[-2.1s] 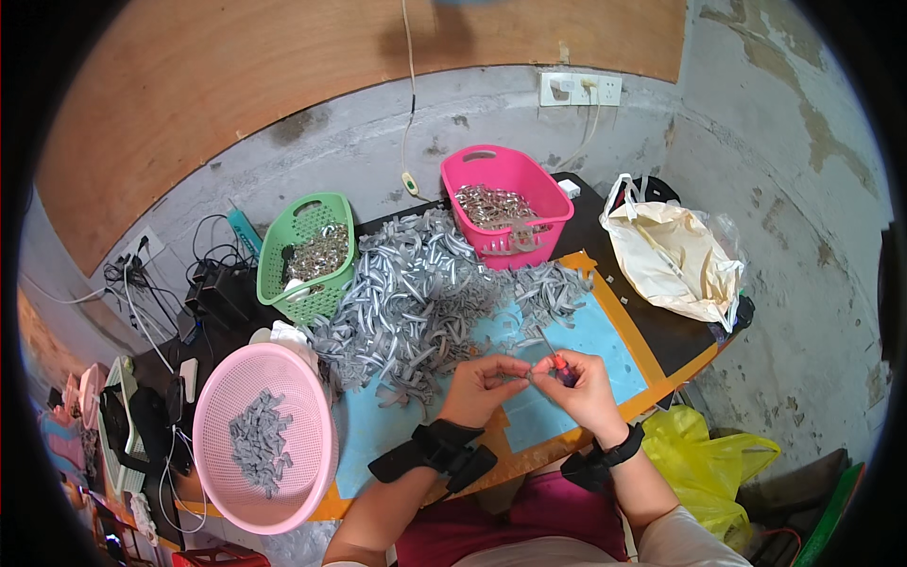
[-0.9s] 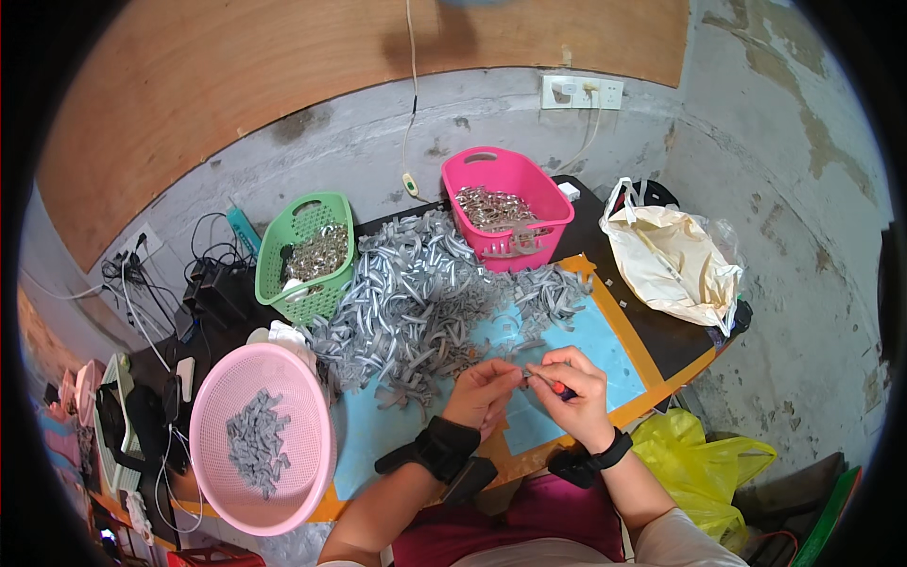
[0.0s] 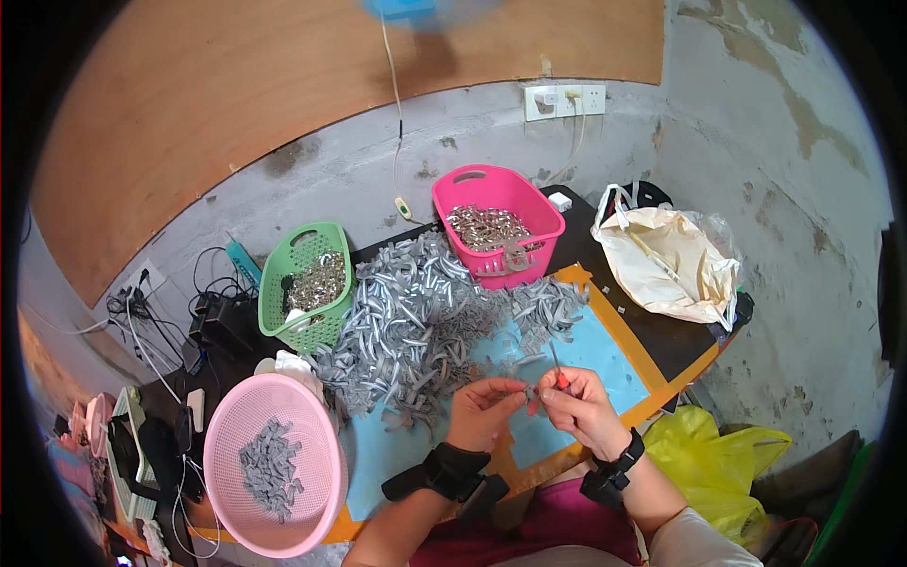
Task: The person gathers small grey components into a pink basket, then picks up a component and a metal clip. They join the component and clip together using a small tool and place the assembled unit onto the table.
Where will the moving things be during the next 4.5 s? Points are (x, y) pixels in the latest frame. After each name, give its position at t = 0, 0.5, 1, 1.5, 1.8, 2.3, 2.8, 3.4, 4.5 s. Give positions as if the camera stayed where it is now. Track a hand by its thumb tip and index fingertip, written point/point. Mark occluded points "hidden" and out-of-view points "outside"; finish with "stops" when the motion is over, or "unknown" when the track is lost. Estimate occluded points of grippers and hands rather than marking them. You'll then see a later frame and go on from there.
small red-handled screwdriver: (560, 376) (567, 370) (568, 371) (571, 375) (573, 370) (560, 389) (567, 388) (556, 411) (558, 377)
small grey plastic component: (530, 393) (535, 397) (535, 396) (529, 394) (535, 393) (534, 405) (541, 410) (523, 396) (525, 391)
left hand: (517, 400)/(519, 388) (523, 404)/(526, 391) (525, 407)/(527, 394) (519, 402)/(518, 390) (524, 406)/(525, 396) (528, 411)/(521, 409) (530, 413)/(526, 410) (514, 392)/(519, 387) (518, 394)/(519, 384)
right hand: (543, 396)/(543, 397) (544, 396)/(544, 396) (541, 399)/(544, 396) (537, 395)/(534, 389) (542, 392)/(539, 384) (539, 402)/(538, 403) (543, 393)/(545, 391) (534, 411)/(533, 400) (546, 387)/(545, 379)

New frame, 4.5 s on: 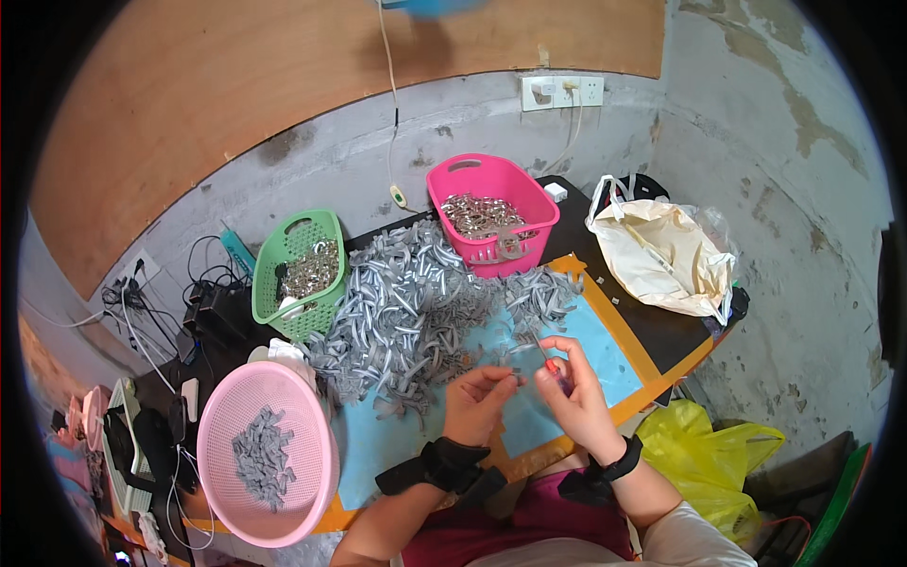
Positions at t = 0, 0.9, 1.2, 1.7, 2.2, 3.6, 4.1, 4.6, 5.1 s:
small red-handled screwdriver: (550, 364) (523, 379) (519, 373) (517, 367) (562, 385) (564, 373) (561, 372) (557, 377) (554, 382)
small grey plastic component: (517, 378) (502, 368) (511, 371) (487, 357) (520, 383) (523, 381) stops
left hand: (509, 381)/(511, 371) (499, 373)/(499, 367) (509, 376)/(507, 375) (477, 357)/(479, 358) (512, 383)/(512, 382) (519, 391)/(517, 375) (516, 385)/(520, 376) (515, 385)/(520, 374) (515, 386)/(515, 380)
right hand: (538, 374)/(537, 367) (539, 393)/(535, 382) (532, 392)/(530, 380) (525, 397)/(527, 385) (528, 390)/(534, 368) (532, 384)/(533, 382) stops

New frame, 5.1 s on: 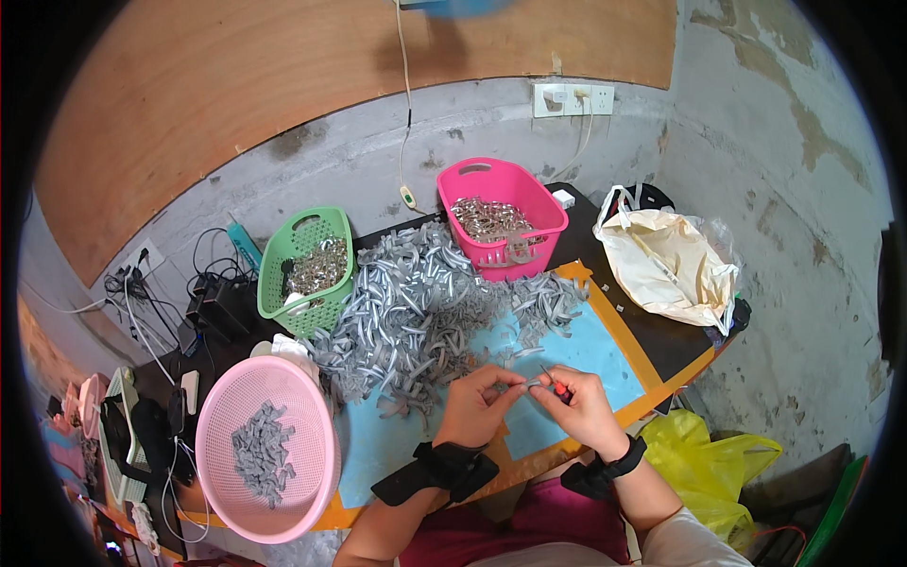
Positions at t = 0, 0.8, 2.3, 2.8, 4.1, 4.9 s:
small red-handled screwdriver: (557, 386) (543, 384) (570, 359) (552, 363) (529, 388) (558, 365)
small grey plastic component: hidden hidden (502, 364) (507, 370) (502, 391) (525, 377)
left hand: (518, 389)/(518, 383) (456, 358)/(459, 342) (490, 361)/(495, 357) (500, 371)/(503, 371) (513, 396)/(516, 383) (521, 385)/(522, 365)
right hand: (533, 391)/(541, 389) (535, 390)/(536, 381) (538, 376)/(552, 378) (526, 380)/(529, 372) (525, 393)/(525, 375) (538, 375)/(539, 360)

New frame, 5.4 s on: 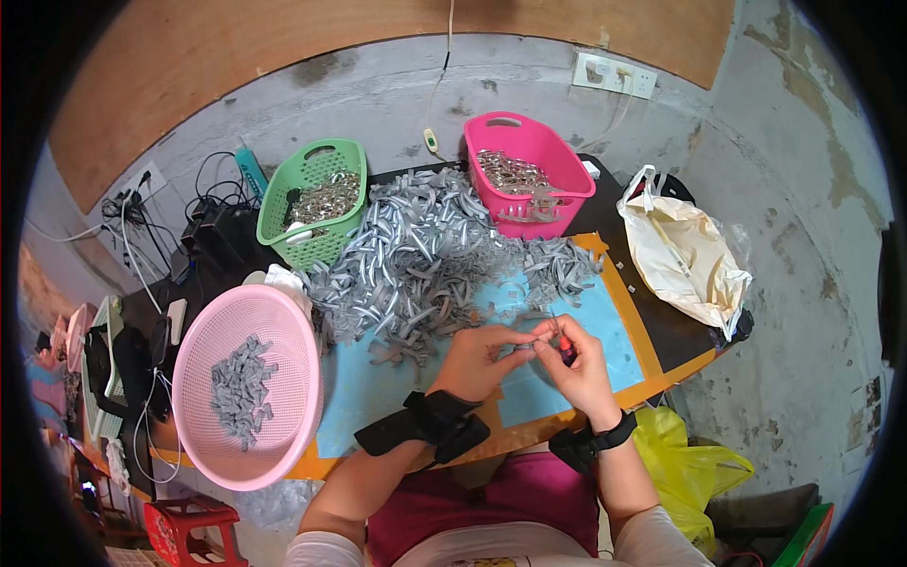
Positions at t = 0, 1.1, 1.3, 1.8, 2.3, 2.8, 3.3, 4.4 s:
left hand: (525, 355)/(531, 336) (525, 346)/(526, 336) (526, 346)/(525, 336) (519, 343)/(519, 339) (520, 343)/(521, 332) (521, 354)/(526, 342) (520, 353)/(527, 343) (529, 366)/(530, 359)

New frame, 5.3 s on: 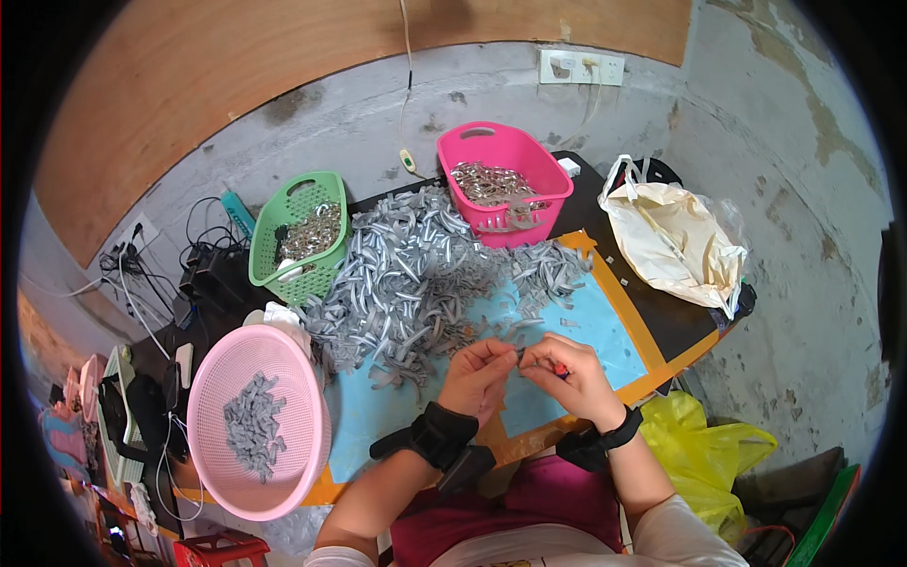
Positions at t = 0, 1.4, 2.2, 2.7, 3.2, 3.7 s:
small red-handled screwdriver: (557, 369) (521, 353) (526, 350) (564, 362) (551, 366) (557, 364)
small grey plastic component: (519, 356) (506, 337) (499, 334) (524, 361) stops
left hand: (507, 354)/(510, 355) (497, 347)/(496, 341) (491, 341)/(489, 334) (515, 365)/(513, 360) (520, 381)/(515, 372) (514, 378)/(514, 367)
right hand: (531, 370)/(531, 362) (546, 374)/(534, 358) (540, 375)/(531, 354) (537, 364)/(534, 336) (536, 375)/(530, 324) (535, 373)/(537, 315)

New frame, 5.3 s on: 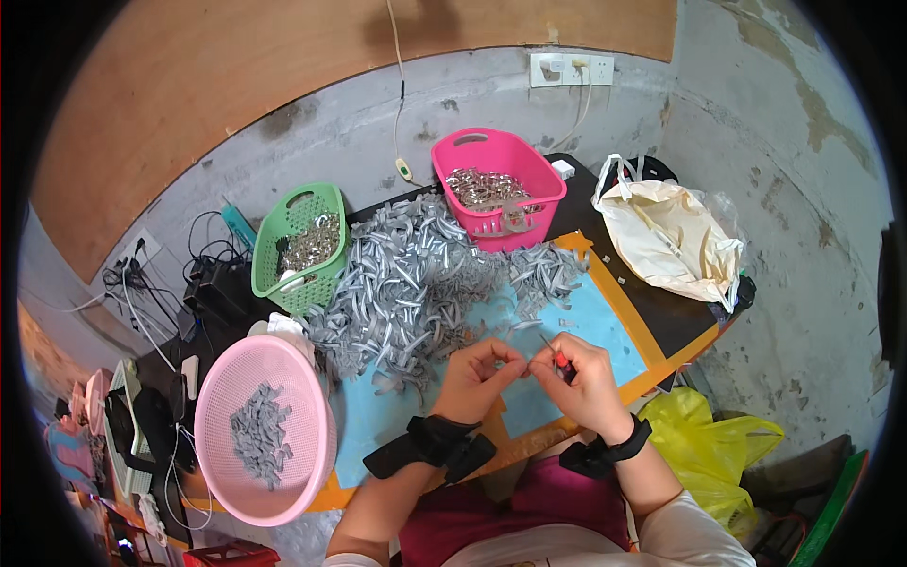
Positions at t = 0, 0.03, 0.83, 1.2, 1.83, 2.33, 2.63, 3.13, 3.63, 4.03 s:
small red-handled screwdriver: (558, 357) (562, 357) (594, 324) (591, 325) (556, 356) (565, 356) (540, 363) (536, 364) (536, 363) (529, 355)
bunch of assembled grey clips: hidden hidden (555, 346) (555, 346) (548, 364) (538, 372) (536, 375) (531, 376) (530, 378) (497, 397)
left hand: (521, 369)/(520, 361) (522, 371)/(521, 361) (453, 345)/(455, 322) (456, 341)/(451, 325) (478, 351)/(491, 353) (465, 408)/(478, 404) (483, 361)/(496, 362) (493, 341)/(508, 342) (493, 335)/(505, 333) (443, 381)/(429, 355)
right hand: (535, 369)/(544, 367) (538, 367)/(546, 366) (590, 335)/(593, 334) (593, 339)/(592, 330) (547, 380)/(550, 345) (559, 381)/(565, 345) (539, 391)/(537, 355) (533, 390)/(533, 357) (533, 392)/(537, 366) (522, 376)/(524, 364)

